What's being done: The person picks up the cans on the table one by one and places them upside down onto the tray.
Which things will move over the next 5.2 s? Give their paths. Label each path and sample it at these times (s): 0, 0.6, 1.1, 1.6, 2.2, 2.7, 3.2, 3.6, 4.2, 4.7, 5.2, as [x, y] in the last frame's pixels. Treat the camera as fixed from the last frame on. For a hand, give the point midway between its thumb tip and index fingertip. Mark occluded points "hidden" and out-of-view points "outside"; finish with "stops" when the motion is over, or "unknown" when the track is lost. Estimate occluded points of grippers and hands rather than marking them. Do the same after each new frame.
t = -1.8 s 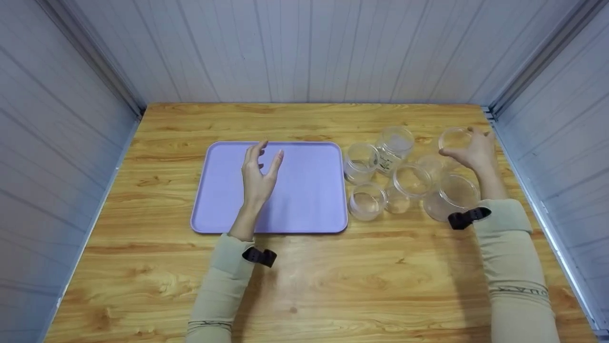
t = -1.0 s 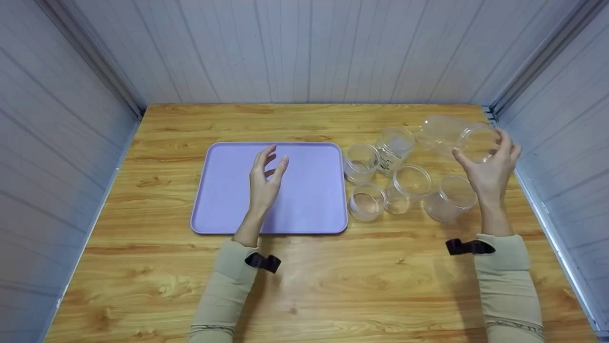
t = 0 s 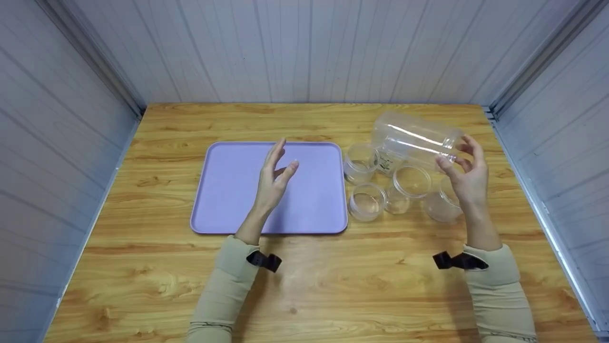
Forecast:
tall clear plastic jar: [419, 141] [384, 155] [366, 162] [355, 167] [353, 166] [345, 161] [321, 153] [316, 148] stops
left hand: [288, 148] [296, 150] [307, 153] [314, 155] [317, 154] [312, 146] [303, 137] [306, 131] [314, 128] [318, 128] [324, 126]
right hand: [447, 145] [415, 154] [396, 159] [384, 161] [383, 158] [383, 158] [388, 162] [391, 166] [392, 173] stops

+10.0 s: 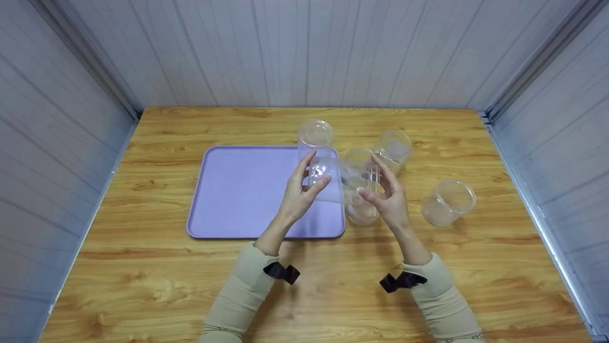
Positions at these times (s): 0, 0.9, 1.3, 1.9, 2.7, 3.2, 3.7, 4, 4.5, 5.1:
medium clear plastic jar: [344, 181] [335, 182] [323, 182] [298, 180] [276, 166] [265, 160] [261, 157] stops
left hand: [319, 161] [309, 166] [297, 164] [280, 163] [263, 147] [259, 139] [260, 135] [261, 135] [264, 136] [267, 137]
right hand: [363, 171] [354, 173] [354, 178] [347, 190] [345, 197] stops

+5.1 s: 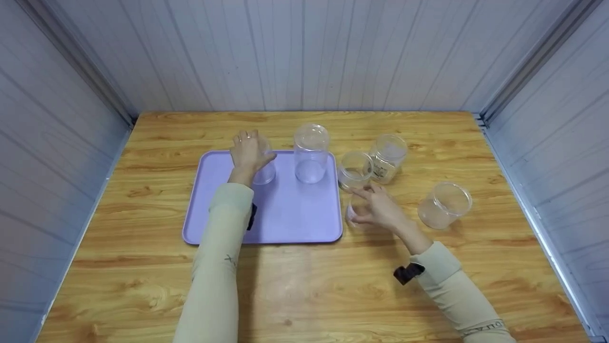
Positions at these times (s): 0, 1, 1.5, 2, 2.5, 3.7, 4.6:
short clear plastic jar: [361, 209] [362, 200] [358, 191] [346, 191] [339, 190] [331, 198] [312, 202]
left hand: [263, 142] [261, 133] [259, 129] [277, 142] [296, 161] [318, 187] [302, 190]
right hand: [346, 202] [351, 193] [353, 183] [351, 183] [347, 181] [339, 185] [346, 183]

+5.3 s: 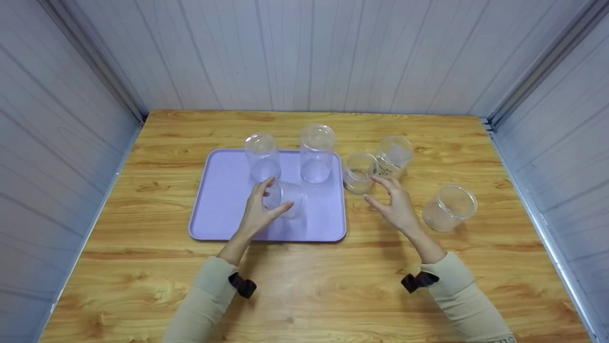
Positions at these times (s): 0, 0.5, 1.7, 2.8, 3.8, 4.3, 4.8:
short clear plastic jar: [285, 199] [266, 199] [228, 183] [222, 169] [219, 165] stops
wide frosted plastic jar: [449, 208] [449, 208] [449, 208] [446, 207] [437, 205] [429, 201] [424, 194]
left hand: [280, 188] [263, 187] [230, 169] [225, 156] stops
right hand: [365, 184] [385, 188] [428, 189] [439, 193] [436, 190] [429, 188] [425, 184]

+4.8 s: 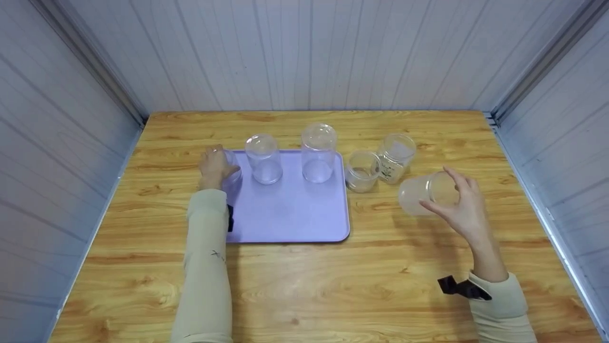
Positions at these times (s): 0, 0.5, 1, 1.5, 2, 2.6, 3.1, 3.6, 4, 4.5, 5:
wide frosted plastic jar: [428, 193] [421, 188] [407, 185] [388, 185] [375, 184] [358, 188] [346, 191] [338, 198] [332, 201] [331, 202] [324, 201]
left hand: [226, 155] [226, 147] [225, 144] [232, 142] [252, 148] [276, 162] [290, 175] [306, 185] [308, 188] [308, 189] [301, 189]
right hand: [429, 183] [423, 178] [413, 177] [398, 178] [388, 180] [372, 182] [361, 184] [351, 189] [345, 191] [343, 191] [348, 186]

